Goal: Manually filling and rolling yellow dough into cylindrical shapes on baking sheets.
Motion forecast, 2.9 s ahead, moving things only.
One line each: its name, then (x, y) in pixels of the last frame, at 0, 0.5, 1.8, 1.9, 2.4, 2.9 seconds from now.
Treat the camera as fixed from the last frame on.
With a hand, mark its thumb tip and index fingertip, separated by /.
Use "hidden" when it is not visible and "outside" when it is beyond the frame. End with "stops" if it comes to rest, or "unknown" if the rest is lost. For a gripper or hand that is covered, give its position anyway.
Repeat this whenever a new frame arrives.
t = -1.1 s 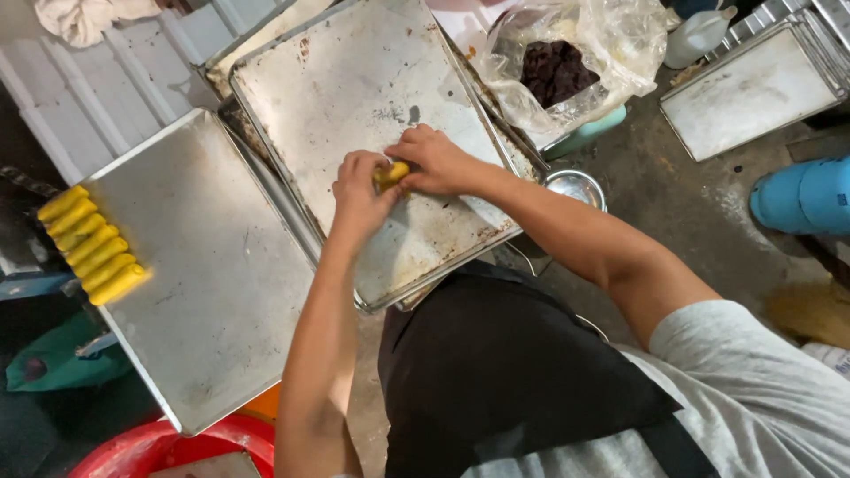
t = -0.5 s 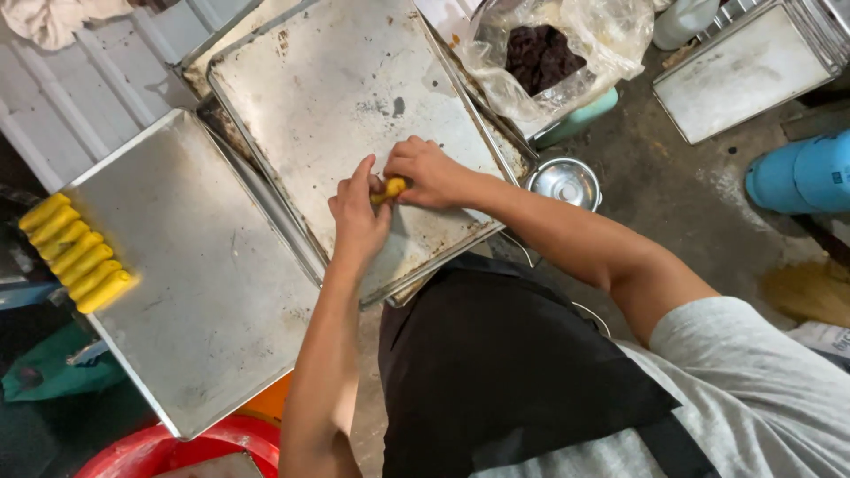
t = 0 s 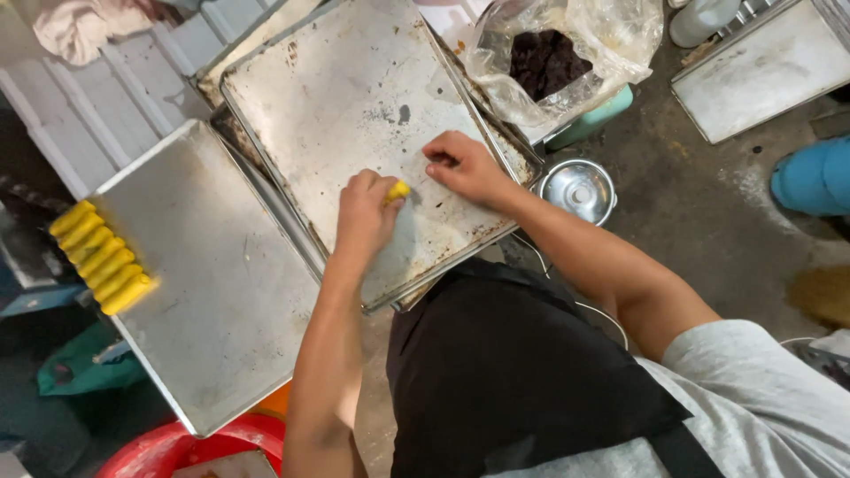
yellow dough roll: (390, 194) hidden (377, 190) (368, 211) (345, 178) (348, 189)
left hand: (403, 205)/(399, 184) (428, 230)/(393, 196) (419, 197)/(375, 161) (431, 239)/(387, 203) (385, 170)/(352, 139) (340, 211)/(326, 185)
right hand: (424, 175)/(423, 154) (436, 192)/(417, 173) (423, 190)/(404, 171) (423, 191)/(402, 173) (405, 188)/(393, 169) (373, 205)/(367, 182)

